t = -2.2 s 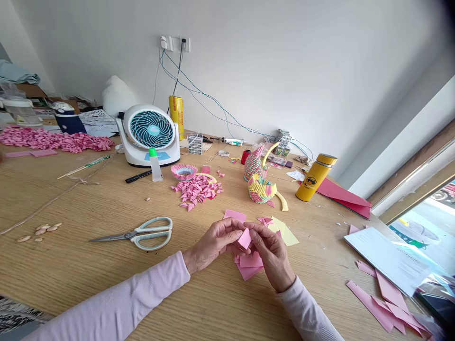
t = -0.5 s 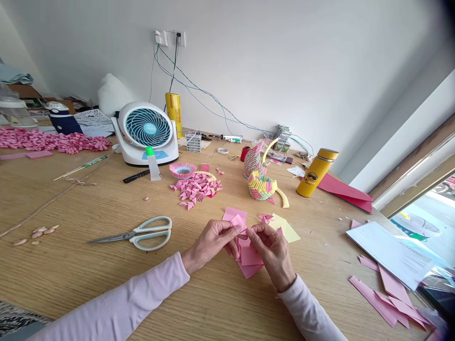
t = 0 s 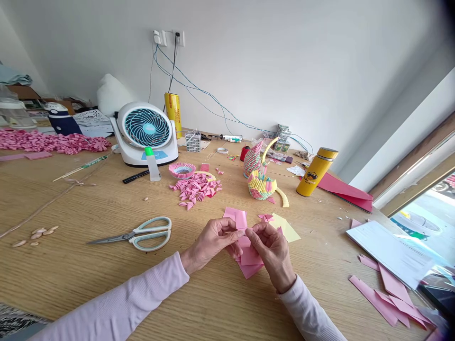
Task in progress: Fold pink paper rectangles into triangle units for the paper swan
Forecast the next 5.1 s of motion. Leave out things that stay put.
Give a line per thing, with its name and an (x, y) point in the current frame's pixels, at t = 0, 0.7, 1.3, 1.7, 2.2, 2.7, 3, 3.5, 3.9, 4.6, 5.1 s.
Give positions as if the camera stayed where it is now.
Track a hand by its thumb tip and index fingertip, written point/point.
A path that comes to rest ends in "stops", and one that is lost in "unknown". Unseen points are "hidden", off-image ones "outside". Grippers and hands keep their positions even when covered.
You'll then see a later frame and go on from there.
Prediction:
small folded pink paper: (241, 224) (243, 223) (243, 223) (244, 224) (244, 233) (243, 232) (243, 233) (245, 235) (246, 236) (245, 230) (247, 230)
left hand: (247, 233)/(244, 236) (243, 227)/(243, 233) (244, 227)/(243, 231) (245, 230)/(242, 232) (245, 231)/(248, 238) (245, 231)/(245, 240) (246, 235)/(245, 242) (245, 234)/(245, 236) (246, 233)/(244, 235) (242, 224)/(239, 226) (248, 234)/(248, 230)
right hand: (247, 232)/(250, 236) (247, 231)/(249, 238) (246, 231)/(250, 239) (247, 231)/(248, 230) (252, 232)/(250, 231) (252, 234)/(248, 239) (250, 231)/(245, 233) (250, 232)/(247, 236) (251, 233)/(248, 235) (244, 232)/(240, 241) (248, 230)/(248, 236)

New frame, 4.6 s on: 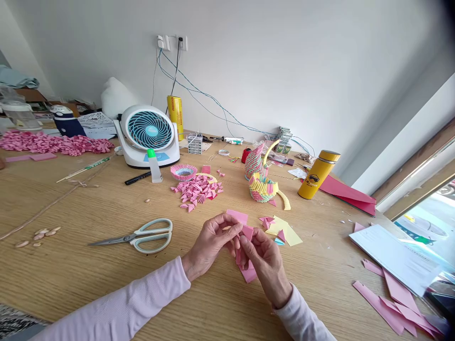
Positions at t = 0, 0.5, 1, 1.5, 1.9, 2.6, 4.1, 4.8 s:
left hand: (243, 227)/(240, 229) (249, 237)/(249, 233) (247, 235)/(248, 237) (247, 237)/(245, 239) (243, 232)/(241, 235) (242, 227)/(243, 231) (243, 231)/(244, 239) (247, 234)/(246, 238)
right hand: (246, 236)/(241, 244) (249, 233)/(249, 239) (248, 234)/(246, 240) (248, 235)/(246, 245) (258, 226)/(253, 233) (249, 233)/(253, 239) (248, 240)/(244, 239) (246, 237)/(247, 236)

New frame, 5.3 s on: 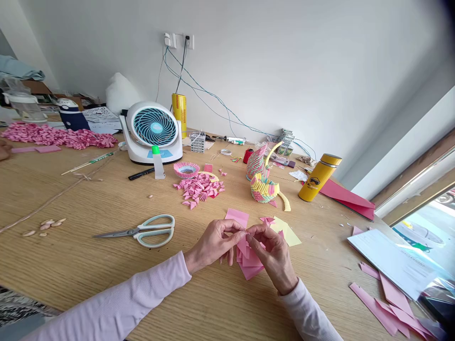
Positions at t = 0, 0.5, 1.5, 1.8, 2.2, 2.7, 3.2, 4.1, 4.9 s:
small folded pink paper: (244, 238) (246, 239) (244, 238) (244, 236) (242, 235) (240, 232) (237, 226) (240, 229) (245, 228)
left hand: (248, 234)/(248, 237) (248, 237)/(249, 242) (248, 236)/(247, 238) (247, 233)/(248, 236) (248, 231)/(247, 235) (245, 227)/(245, 233) (240, 219)/(241, 226) (244, 225)/(243, 232) (246, 228)/(246, 228)
right hand: (249, 237)/(247, 236) (251, 233)/(250, 239) (250, 233)/(248, 238) (251, 233)/(246, 236) (248, 233)/(241, 234) (246, 233)/(240, 233) (248, 235)/(238, 226) (247, 230)/(245, 234) (247, 230)/(249, 223)

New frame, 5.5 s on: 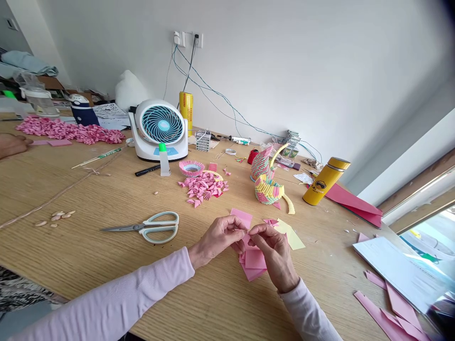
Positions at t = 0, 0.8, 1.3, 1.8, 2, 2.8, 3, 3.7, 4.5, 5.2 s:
small folded pink paper: (247, 235) (247, 233) (245, 233) (246, 232) (243, 226) (241, 221) (241, 220) (241, 222) (239, 222) (241, 218)
left hand: (251, 232)/(248, 234) (250, 231)/(251, 235) (251, 232)/(249, 237) (250, 231)/(248, 234) (251, 230)/(246, 224) (246, 227)/(245, 225) (244, 227)/(244, 226) (244, 230)/(244, 230) (245, 230)/(243, 223) (243, 221)/(242, 230)
right hand: (252, 233)/(250, 235) (252, 233)/(249, 234) (251, 230)/(247, 235) (252, 234)/(248, 231) (254, 229)/(252, 238) (251, 233)/(245, 230) (249, 234)/(244, 234) (246, 233)/(244, 238) (244, 228)/(244, 221) (245, 220)/(245, 216)

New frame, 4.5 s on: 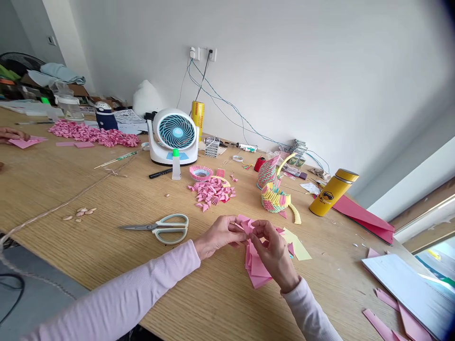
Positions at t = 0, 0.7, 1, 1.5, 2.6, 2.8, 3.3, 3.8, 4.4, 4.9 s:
small folded pink paper: (247, 227) (249, 224) (249, 226) (247, 231) (253, 234) (249, 231) (248, 231) (248, 232) (249, 233) (246, 229)
left hand: (253, 236)/(251, 229) (251, 227)/(250, 235) (253, 227)/(248, 228) (250, 228)/(251, 231) (250, 234)/(257, 234) (253, 235)/(255, 229) (256, 238)/(254, 234) (255, 237)/(254, 239) (257, 240)/(256, 243) (254, 233)/(253, 237)
right hand: (251, 234)/(252, 228) (253, 226)/(253, 222) (254, 227)/(250, 231) (250, 230)/(248, 235) (258, 228)/(253, 234) (258, 229)/(253, 235) (257, 231)/(255, 238) (256, 234)/(253, 242) (254, 236)/(254, 244) (260, 233)/(256, 235)

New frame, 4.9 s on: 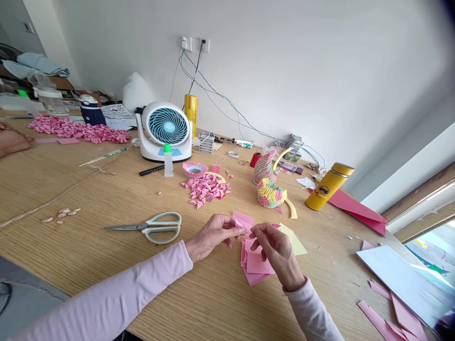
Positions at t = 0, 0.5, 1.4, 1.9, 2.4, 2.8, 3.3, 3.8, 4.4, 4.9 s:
right hand: (255, 230)/(251, 232) (252, 233)/(248, 236) (251, 232)/(248, 241) (251, 233)/(248, 241) (251, 235)/(249, 242) (248, 235)/(248, 239) (247, 230)/(247, 236) (247, 232)/(246, 234) (250, 230)/(246, 233) (252, 227)/(251, 231)

